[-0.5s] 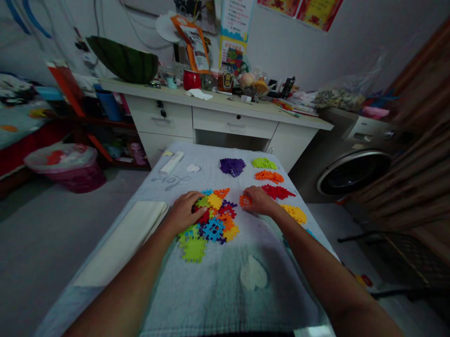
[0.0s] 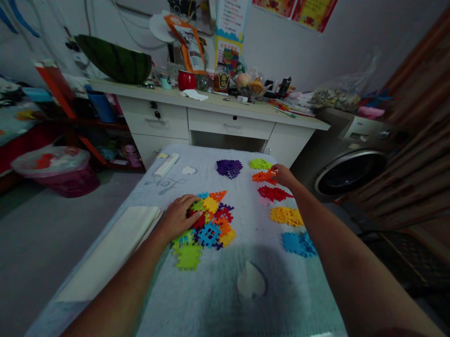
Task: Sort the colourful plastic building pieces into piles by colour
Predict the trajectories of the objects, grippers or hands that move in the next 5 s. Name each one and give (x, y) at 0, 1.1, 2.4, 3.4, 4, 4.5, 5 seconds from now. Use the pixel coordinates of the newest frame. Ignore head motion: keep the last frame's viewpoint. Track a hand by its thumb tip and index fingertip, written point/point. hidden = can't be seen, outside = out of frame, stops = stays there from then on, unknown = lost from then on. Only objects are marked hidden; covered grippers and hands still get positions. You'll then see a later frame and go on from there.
orange triangular building piece: (219, 196) (217, 195) (254, 175) hidden hidden hidden hidden
right hand: (271, 178)/(269, 172) (219, 201)/(216, 194) (254, 180)/(254, 175) (283, 173)/(282, 172) (227, 215)/(221, 206) (234, 203)/(232, 202) (239, 209)/(234, 199)

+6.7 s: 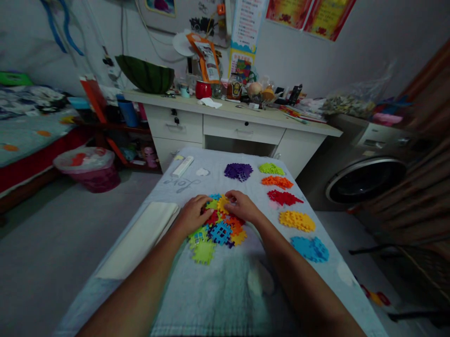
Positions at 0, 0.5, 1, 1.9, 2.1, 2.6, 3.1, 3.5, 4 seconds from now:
yellow square building piece: (224, 203) (226, 205) (264, 198) hidden hidden hidden hidden hidden hidden
red square building piece: (237, 217) (237, 217) (237, 217) (237, 217) (238, 218) (260, 202) (287, 194) hidden hidden
right hand: (226, 206)/(225, 198) (228, 208)/(227, 199) (267, 194)/(267, 191) (270, 210)/(268, 204) (247, 226)/(237, 210) (261, 209)/(260, 199) (287, 194)/(288, 191) (245, 221)/(243, 212) (234, 239)/(231, 219)

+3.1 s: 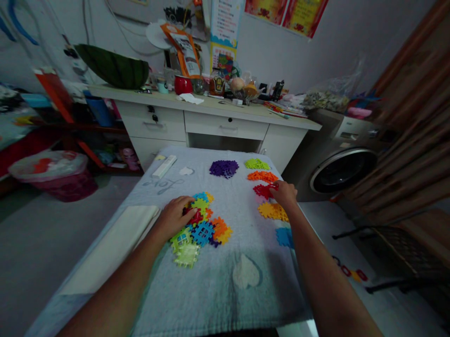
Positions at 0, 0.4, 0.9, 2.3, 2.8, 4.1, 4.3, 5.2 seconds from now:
orange square building piece: (219, 227) (219, 227) (223, 224) (231, 204) (264, 173) hidden hidden hidden
yellow square building piece: (224, 234) (224, 234) (224, 234) (224, 234) (224, 234) (226, 221) (230, 210) (269, 205)
right hand: (271, 188)/(273, 185) (229, 218)/(227, 208) (218, 237)/(215, 217) (225, 213)/(228, 199) (264, 177)/(264, 169) (227, 233)/(223, 217) (238, 211)/(230, 208) (268, 211)/(263, 196)

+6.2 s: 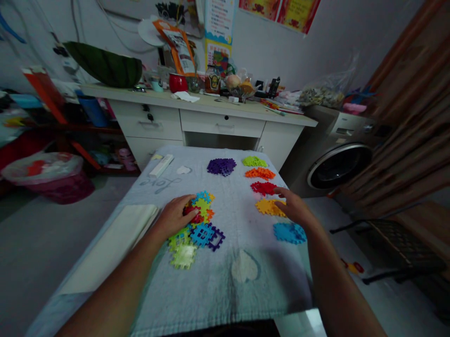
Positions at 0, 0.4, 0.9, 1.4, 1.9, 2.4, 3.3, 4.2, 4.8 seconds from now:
yellow square building piece: (210, 198) (214, 198) (217, 198) (233, 212) (234, 213) (287, 200) (274, 203) hidden hidden
blue square frame piece: (202, 197) (202, 197) (202, 197) (202, 197) (202, 197) (202, 197) (202, 197) (210, 201) (261, 220)
left hand: (197, 210)/(197, 197) (195, 208)/(199, 197) (195, 208)/(200, 198) (197, 209)/(200, 203) (195, 208)/(198, 203) (193, 205)/(195, 201) (193, 207)/(195, 202) (194, 209)/(198, 206) (207, 227)/(206, 205)
right hand: (275, 203)/(270, 191) (219, 204)/(211, 193) (217, 204)/(214, 188) (236, 206)/(234, 209) (238, 220)/(231, 205) (289, 206)/(286, 196) (269, 205)/(266, 196) (219, 205)/(215, 193) (269, 222)/(263, 207)

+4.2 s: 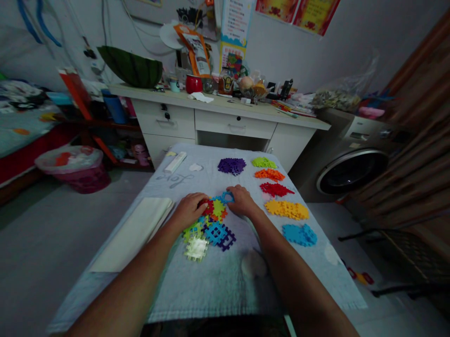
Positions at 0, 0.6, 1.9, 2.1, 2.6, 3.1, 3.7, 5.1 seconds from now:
blue square frame piece: (228, 197) (275, 215) hidden hidden hidden hidden hidden hidden
blue square frame piece: hidden hidden (222, 199) (227, 199) (234, 206) (238, 203) (301, 232) hidden
blue patterned building piece: hidden hidden (215, 224) (215, 224) (215, 224) (215, 224) (215, 224) (243, 206)
left hand: (207, 204)/(211, 202) (219, 223)/(218, 201) (215, 215)/(221, 191) (215, 214)/(220, 191) (214, 212)/(216, 202) (214, 212)/(215, 203) (215, 211)/(215, 203) (209, 204)/(212, 199)
right hand: (230, 203)/(226, 191) (280, 223)/(274, 207) (227, 202)/(225, 200) (234, 202)/(232, 200) (240, 212)/(233, 202) (240, 212)/(236, 197) (307, 241)/(295, 224) (247, 202)/(244, 198)

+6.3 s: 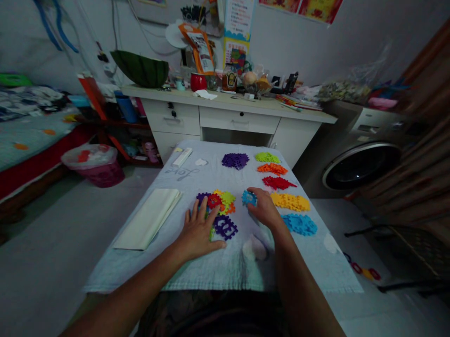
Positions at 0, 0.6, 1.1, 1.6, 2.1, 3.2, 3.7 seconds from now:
blue patterned building piece: (249, 198) (286, 222) hidden hidden hidden hidden hidden
lime green building piece: (227, 198) (227, 198) (227, 198) (228, 190) (228, 191) (239, 171) (265, 152)
left hand: (221, 244)/(217, 207) (224, 217)/(221, 198) (220, 204)/(219, 195) (209, 227)/(209, 191) (213, 223)/(211, 191) (220, 209)/(216, 187) (218, 206)/(215, 189)
right hand: (251, 205)/(248, 191) (294, 229)/(282, 212) (239, 206)/(232, 195) (230, 196)/(231, 185) (225, 199)/(230, 191) (243, 182)/(239, 172) (267, 155)/(268, 152)

